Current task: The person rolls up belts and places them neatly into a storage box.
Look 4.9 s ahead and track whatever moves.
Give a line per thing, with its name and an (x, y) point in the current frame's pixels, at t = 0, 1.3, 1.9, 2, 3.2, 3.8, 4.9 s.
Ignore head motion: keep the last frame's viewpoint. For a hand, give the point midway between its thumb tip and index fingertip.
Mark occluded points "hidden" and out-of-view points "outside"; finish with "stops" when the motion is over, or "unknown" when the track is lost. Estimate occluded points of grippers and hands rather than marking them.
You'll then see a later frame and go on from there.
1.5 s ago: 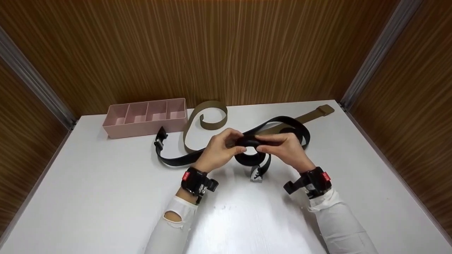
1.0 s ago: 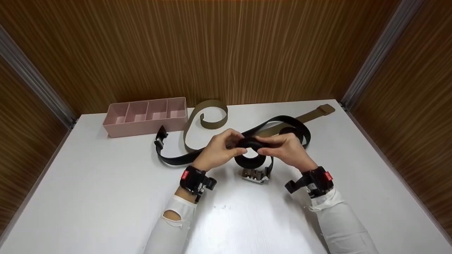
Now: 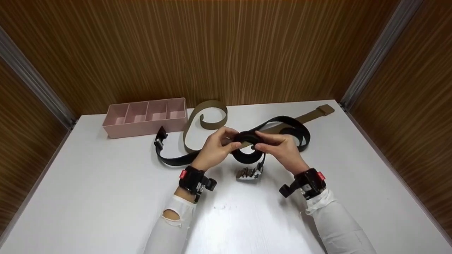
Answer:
black belt with wide silver buckle: (247, 150) (247, 153) (248, 164) (248, 162) (246, 160) (246, 144) (250, 157)
left hand: (244, 138) (244, 140) (250, 151) (248, 148) (248, 145) (243, 132) (252, 149)
right hand: (260, 137) (259, 141) (258, 150) (257, 148) (255, 145) (261, 135) (261, 148)

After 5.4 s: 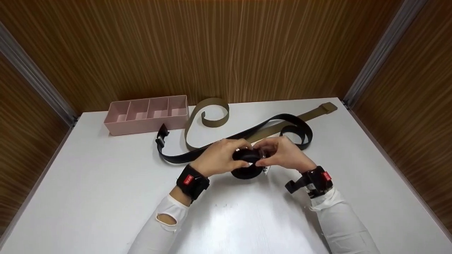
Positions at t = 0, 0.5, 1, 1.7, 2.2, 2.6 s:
black belt with wide silver buckle: (247, 163) (236, 153) (159, 103) (139, 104) (142, 105) (144, 103)
left hand: (254, 155) (240, 145) (164, 97) (140, 100) (143, 103) (146, 97)
right hand: (258, 155) (256, 137) (267, 127) stops

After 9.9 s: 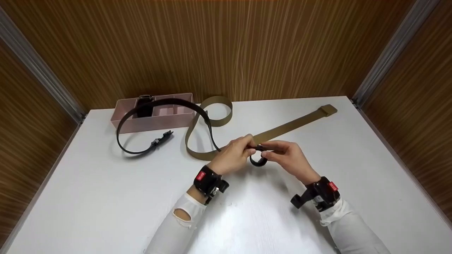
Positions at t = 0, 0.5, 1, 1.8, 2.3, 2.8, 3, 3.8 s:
black leather belt with dark buckle: (187, 104) (186, 105) (185, 105) (173, 125) stops
left hand: (259, 148) (257, 144) (256, 147) (255, 144) (257, 145) (253, 142) (255, 145) (253, 141)

